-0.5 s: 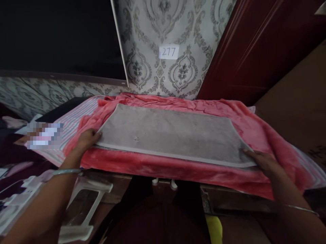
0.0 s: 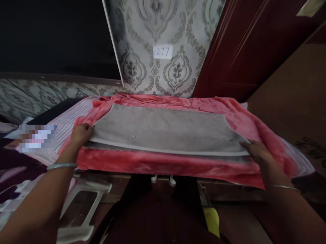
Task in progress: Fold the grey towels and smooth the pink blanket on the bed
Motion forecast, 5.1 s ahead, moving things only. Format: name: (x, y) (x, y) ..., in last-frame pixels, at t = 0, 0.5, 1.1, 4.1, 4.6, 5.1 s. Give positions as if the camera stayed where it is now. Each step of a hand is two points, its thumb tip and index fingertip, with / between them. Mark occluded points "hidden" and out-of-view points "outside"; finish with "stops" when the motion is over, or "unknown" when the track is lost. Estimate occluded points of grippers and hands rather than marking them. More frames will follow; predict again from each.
grey towel: (167, 130) (167, 133) (165, 135) (156, 129) (167, 129) (168, 129)
right hand: (239, 144)/(236, 143) (231, 135)/(228, 132) (175, 112)/(173, 110) (240, 144)/(237, 139) (237, 146)/(238, 145) (245, 149)/(243, 152)

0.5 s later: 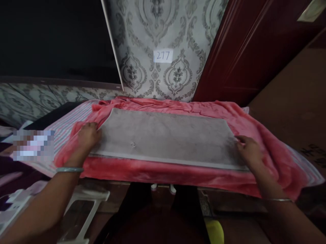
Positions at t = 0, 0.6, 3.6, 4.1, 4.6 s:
grey towel: (167, 138) (165, 140) (156, 134) (167, 136) (168, 136)
left hand: (101, 130)/(99, 127) (152, 115)/(153, 115) unknown
right hand: (234, 141)/(231, 137) (176, 116)/(174, 114) (243, 151)/(240, 145) (241, 152)/(241, 151) (248, 155)/(247, 158)

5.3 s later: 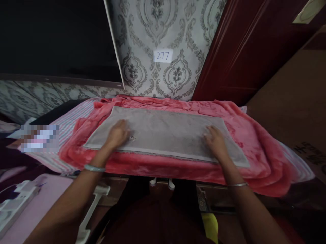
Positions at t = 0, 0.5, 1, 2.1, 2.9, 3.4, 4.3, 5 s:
left hand: (128, 131)/(127, 123) (159, 144)/(159, 133) (158, 143)/(158, 133) (171, 139)/(172, 130) (174, 144)/(174, 132) (171, 139)/(168, 129) (123, 119)/(121, 116) (111, 133)/(113, 125)
right hand: (205, 135)/(205, 128) (173, 142)/(173, 133) (221, 152)/(227, 147) (213, 126)/(217, 122) (204, 123)/(205, 121) (175, 132)/(176, 125) stops

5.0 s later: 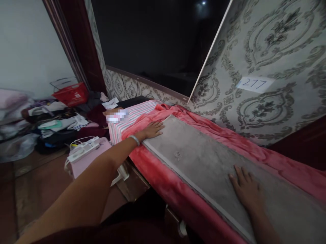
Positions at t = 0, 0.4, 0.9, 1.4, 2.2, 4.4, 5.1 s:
left hand: (161, 133)/(164, 127) (169, 140)/(170, 133) (158, 142)/(157, 134) (199, 139)/(199, 132) (177, 121)/(174, 116) (180, 117)/(177, 114) (177, 120)/(175, 115)
right hand: (231, 175)/(235, 166) (231, 174)/(235, 166) (231, 173)/(234, 165) (229, 171)/(232, 163) (224, 162)/(227, 155) outside (240, 158)/(245, 154)

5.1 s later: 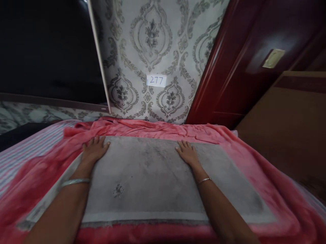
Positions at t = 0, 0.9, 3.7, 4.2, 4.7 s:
left hand: (108, 142)/(103, 137) (136, 146)/(136, 139) (88, 181)/(85, 167) (76, 184)/(76, 170) (100, 193)/(102, 178)
right hand: (177, 147)/(178, 141) (177, 149)/(178, 144) (170, 173)/(166, 160) unknown

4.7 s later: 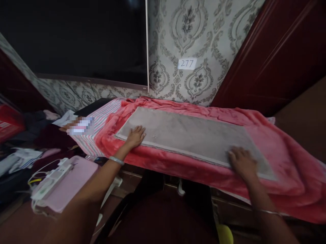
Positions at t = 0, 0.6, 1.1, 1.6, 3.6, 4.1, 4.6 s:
left hand: (143, 133)/(143, 128) (148, 143)/(148, 135) (150, 143)/(155, 140) (152, 146)/(153, 140) (136, 140)/(128, 134) (139, 135)/(135, 129) (138, 136)/(132, 130)
right hand: (222, 149)/(222, 145) (195, 155)/(195, 146) (198, 154)/(193, 150) (199, 155)/(192, 151) unknown

